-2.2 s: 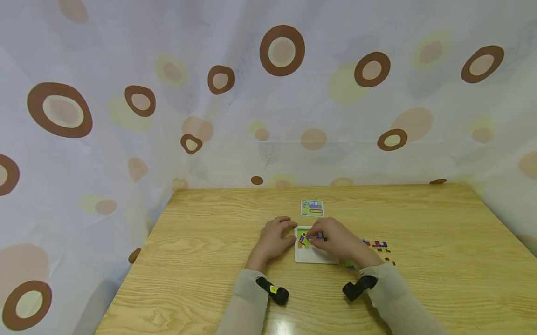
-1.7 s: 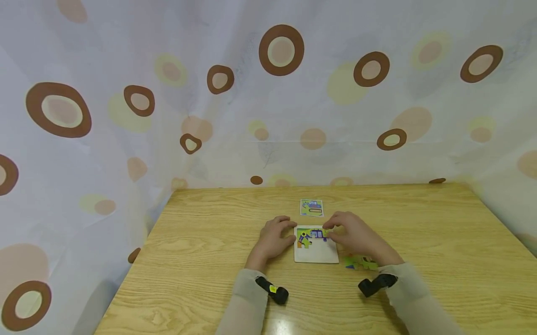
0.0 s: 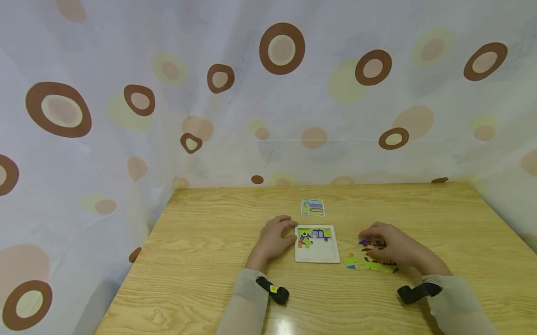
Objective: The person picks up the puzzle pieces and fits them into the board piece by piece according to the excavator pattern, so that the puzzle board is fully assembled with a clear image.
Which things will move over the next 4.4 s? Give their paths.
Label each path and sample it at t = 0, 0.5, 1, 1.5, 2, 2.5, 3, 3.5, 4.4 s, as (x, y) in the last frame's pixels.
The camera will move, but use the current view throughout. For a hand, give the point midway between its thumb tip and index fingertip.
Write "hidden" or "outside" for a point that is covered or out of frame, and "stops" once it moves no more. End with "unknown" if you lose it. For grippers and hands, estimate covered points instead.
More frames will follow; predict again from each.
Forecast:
purple and red puzzle piece: (365, 245) (365, 245) (366, 245) (364, 244) (356, 238) (339, 235) (326, 234) (320, 237) (316, 242)
right hand: (363, 240) (363, 242) (363, 243) (363, 239) (356, 236) (340, 232) (326, 231) (322, 234) (318, 241)

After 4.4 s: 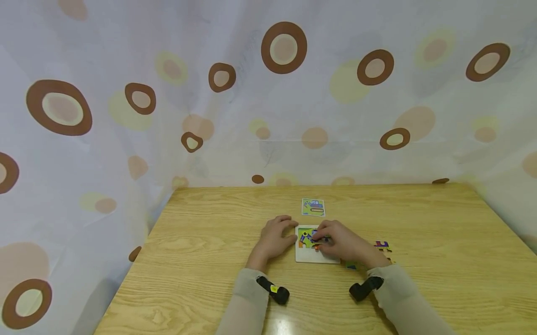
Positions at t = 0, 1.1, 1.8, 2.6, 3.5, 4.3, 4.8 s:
right hand: (318, 241) (319, 241) (332, 230) (363, 227) (378, 237) (379, 242) (377, 237)

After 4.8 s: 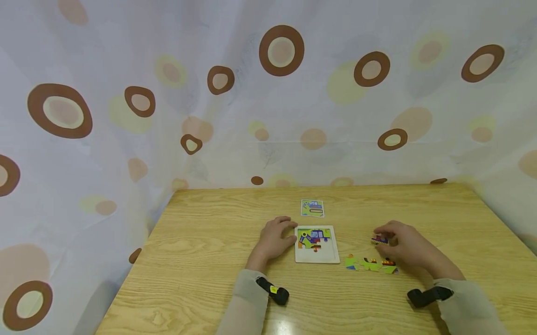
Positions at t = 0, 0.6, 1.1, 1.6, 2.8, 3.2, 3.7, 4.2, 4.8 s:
dark red and blue puzzle piece: (380, 239) (355, 230) (333, 232) (327, 237) (326, 241) stops
right hand: (375, 237) (353, 231) (332, 231) (326, 237) (324, 242) (325, 241) (326, 241) (335, 233) (347, 243)

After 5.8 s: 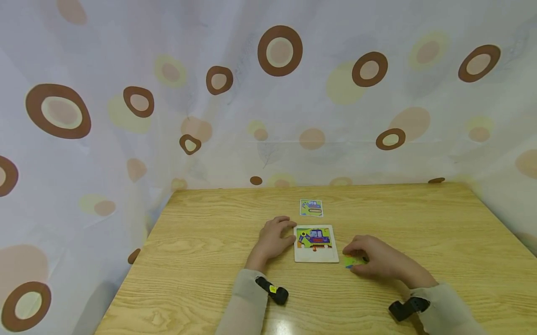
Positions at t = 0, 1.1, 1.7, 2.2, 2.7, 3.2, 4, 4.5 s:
green puzzle piece with blue corner: (352, 262) (338, 248) (323, 244) (309, 247) (304, 253) stops
right hand: (348, 257) (339, 245) (323, 242) (311, 245) (306, 249) (306, 250) (307, 251) (311, 244)

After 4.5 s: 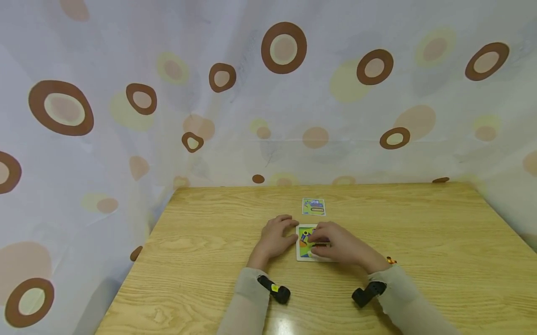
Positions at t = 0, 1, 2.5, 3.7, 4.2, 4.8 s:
green puzzle piece with black and orange track: hidden (372, 265) (372, 263) (360, 248) (343, 242) (326, 238)
right hand: (313, 243) (345, 239) (370, 256) (359, 246) (343, 240) (327, 237)

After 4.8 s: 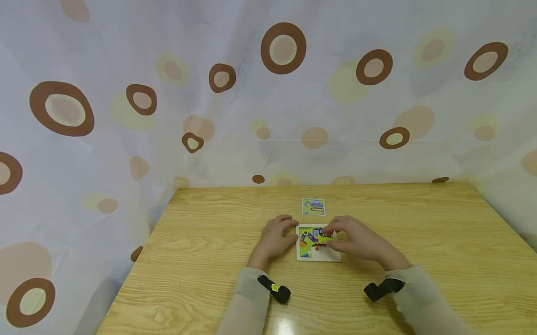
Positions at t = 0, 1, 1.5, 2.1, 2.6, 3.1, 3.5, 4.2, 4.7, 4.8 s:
green puzzle piece with black and orange track: (326, 238) (318, 250) stops
right hand: (327, 237) (320, 249) (320, 250) (321, 249) (326, 244) (342, 241) (354, 242) (374, 250) (384, 258) (385, 258)

